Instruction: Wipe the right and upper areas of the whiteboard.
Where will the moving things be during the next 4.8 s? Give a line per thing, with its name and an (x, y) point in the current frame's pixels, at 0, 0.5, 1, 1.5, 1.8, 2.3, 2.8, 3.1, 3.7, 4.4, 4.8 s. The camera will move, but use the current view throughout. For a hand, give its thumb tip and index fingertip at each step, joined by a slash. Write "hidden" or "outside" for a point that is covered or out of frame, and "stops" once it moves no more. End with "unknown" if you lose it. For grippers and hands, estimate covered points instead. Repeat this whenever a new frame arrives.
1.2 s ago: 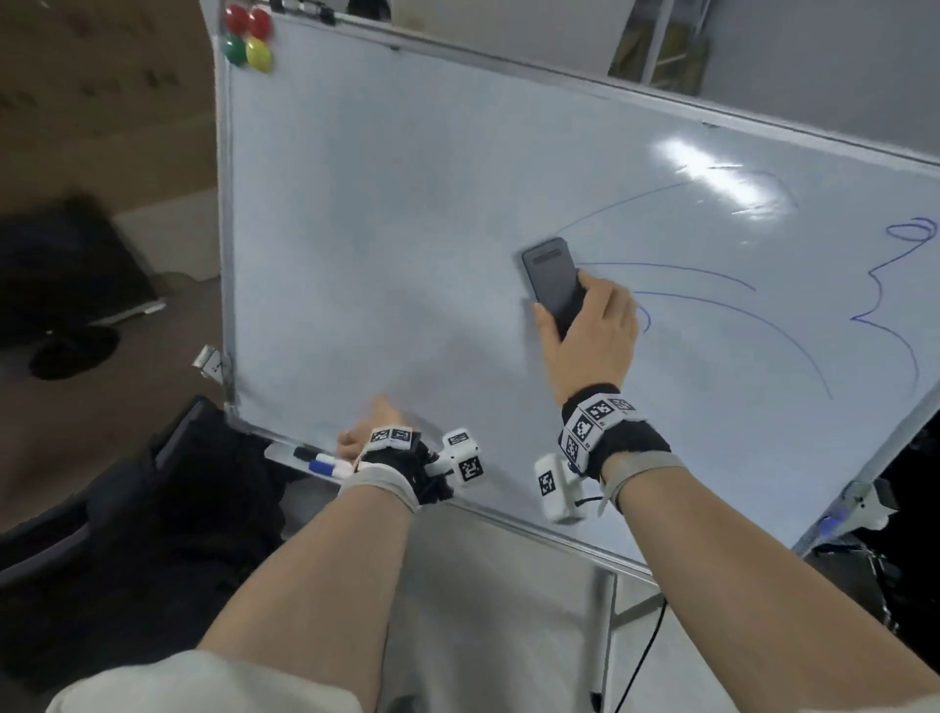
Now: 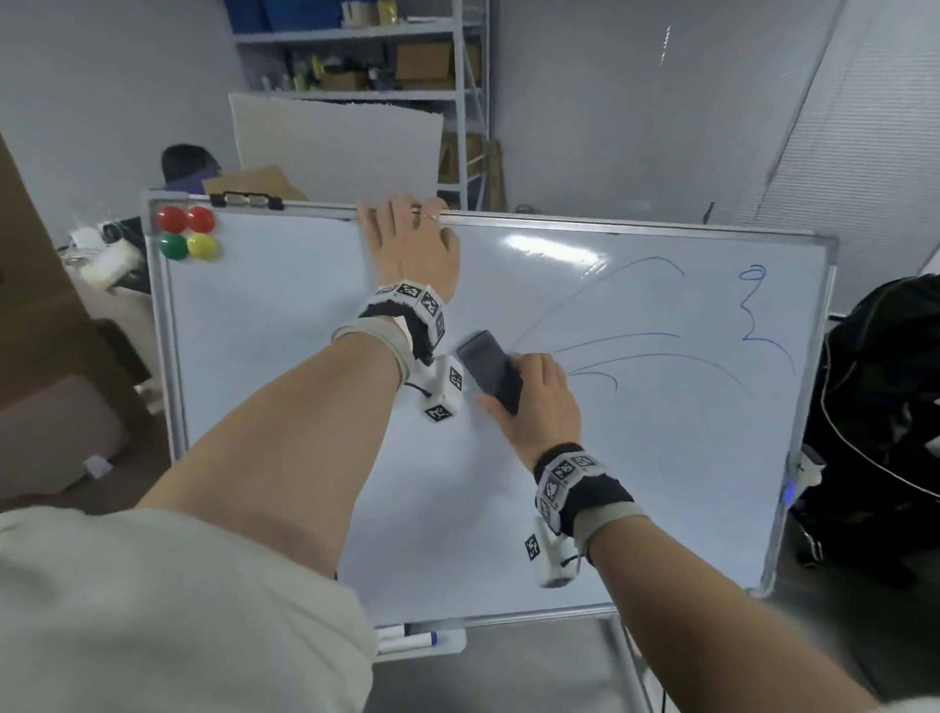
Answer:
dark gray whiteboard eraser: (492, 370) (522, 328) (575, 296) (624, 260) (724, 275) (655, 275) (571, 360) (624, 347) (666, 325) (661, 286) (747, 274)
left hand: (443, 231)/(435, 207) (449, 239)/(436, 208) (446, 238)/(433, 210) (480, 207)/(453, 213) (586, 207)/(566, 240) (587, 216)/(578, 214) (584, 238)/(565, 213) (597, 239)/(575, 218) (603, 230)/(583, 223) (620, 214)/(616, 219) (642, 212)/(622, 233)
right hand: (483, 396)/(510, 368) (510, 346)/(545, 333) (560, 311)/(594, 300) (608, 275)/(643, 258) (707, 280)/(742, 278) (645, 295)/(671, 267) (558, 381)/(584, 356) (609, 364)/(642, 348) (658, 346)/(683, 321) (660, 306)/(674, 261) (736, 292)/(768, 259)

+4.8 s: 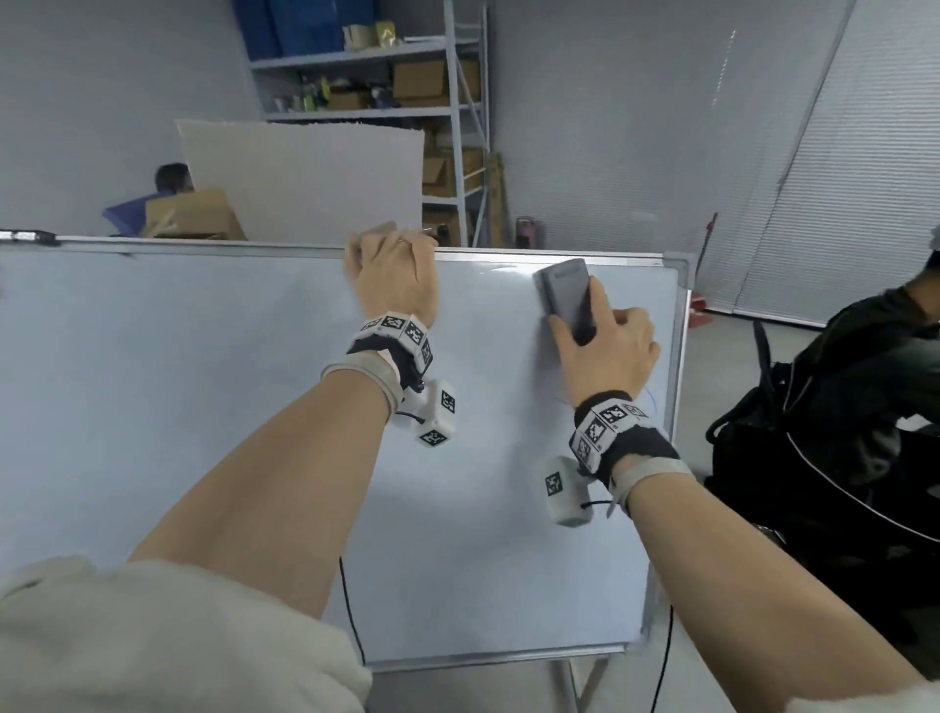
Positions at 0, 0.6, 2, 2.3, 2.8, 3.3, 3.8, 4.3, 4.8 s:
dark gray whiteboard eraser: (568, 300) (610, 304) (595, 382) (655, 429) (629, 398) (459, 314) (479, 362) (394, 448) (341, 556)
left hand: (410, 237)/(431, 256) (400, 253)/(395, 260) (438, 265)/(420, 240) (438, 266)/(423, 242) (434, 267)/(420, 239) (315, 262)/(312, 244) (319, 272)/(311, 238) (327, 282)/(306, 237) (212, 489)/(165, 453)
right hand: (555, 319)/(593, 284) (593, 313)/(642, 294) (580, 385)/(625, 381) (639, 424)/(688, 440) (610, 400)/(658, 402) (443, 331)/(484, 293) (458, 377)/(500, 346) (378, 472)/(405, 424) (342, 587)/(350, 537)

